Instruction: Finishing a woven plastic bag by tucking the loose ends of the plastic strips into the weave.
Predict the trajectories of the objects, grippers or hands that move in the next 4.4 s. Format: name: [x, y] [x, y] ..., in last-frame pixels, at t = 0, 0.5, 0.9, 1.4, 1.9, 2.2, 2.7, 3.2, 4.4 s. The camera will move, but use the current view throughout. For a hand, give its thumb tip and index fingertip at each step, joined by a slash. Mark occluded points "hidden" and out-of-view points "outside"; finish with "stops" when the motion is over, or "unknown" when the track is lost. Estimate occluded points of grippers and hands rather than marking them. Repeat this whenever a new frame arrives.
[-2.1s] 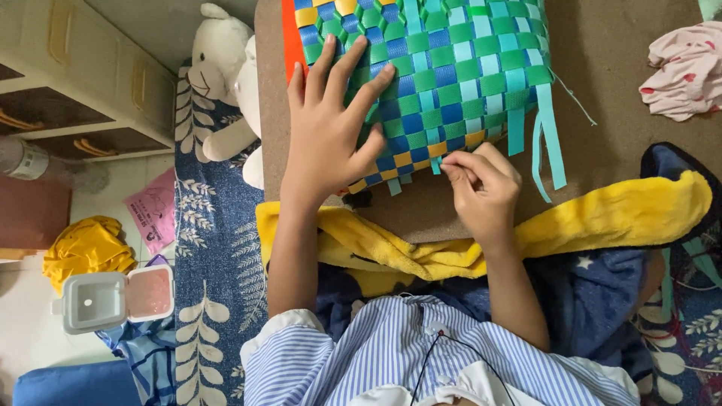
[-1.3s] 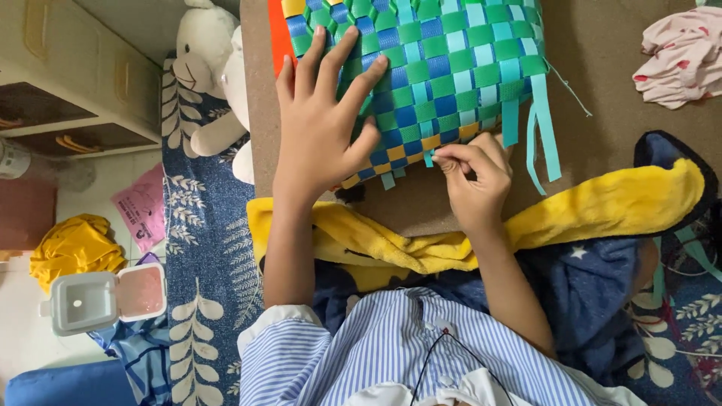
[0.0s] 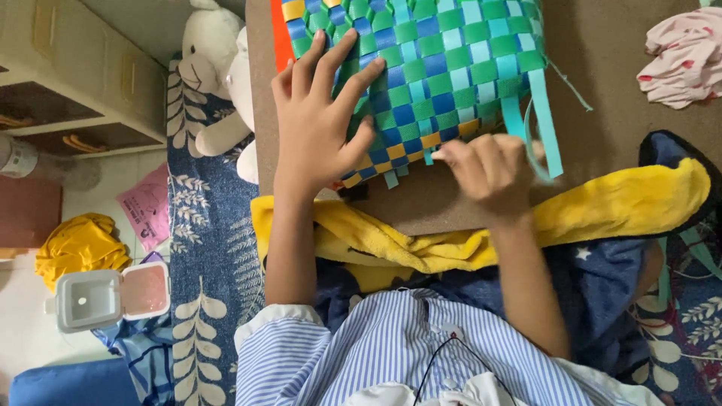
right hand: [436, 139]/[453, 145] [467, 205]/[466, 162] [467, 169]/[460, 129] [442, 151]/[432, 112] [441, 150]/[433, 110] [442, 151]/[432, 114] [446, 149]/[430, 109] [440, 150]/[432, 107] [443, 149]/[420, 107]

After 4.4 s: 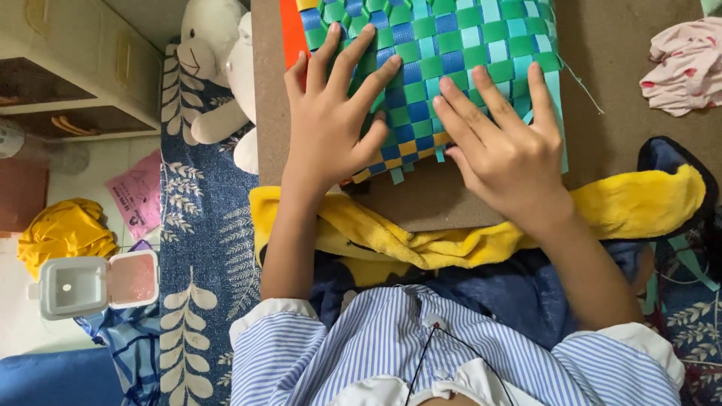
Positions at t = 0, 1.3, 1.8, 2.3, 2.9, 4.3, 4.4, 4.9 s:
right hand: [456, 143]/[438, 99] [447, 143]/[442, 101] [453, 137]/[450, 93] [450, 131]/[441, 93] [454, 121]/[452, 95] [448, 141]/[450, 118] [449, 142]/[450, 119] [452, 153]/[452, 130]

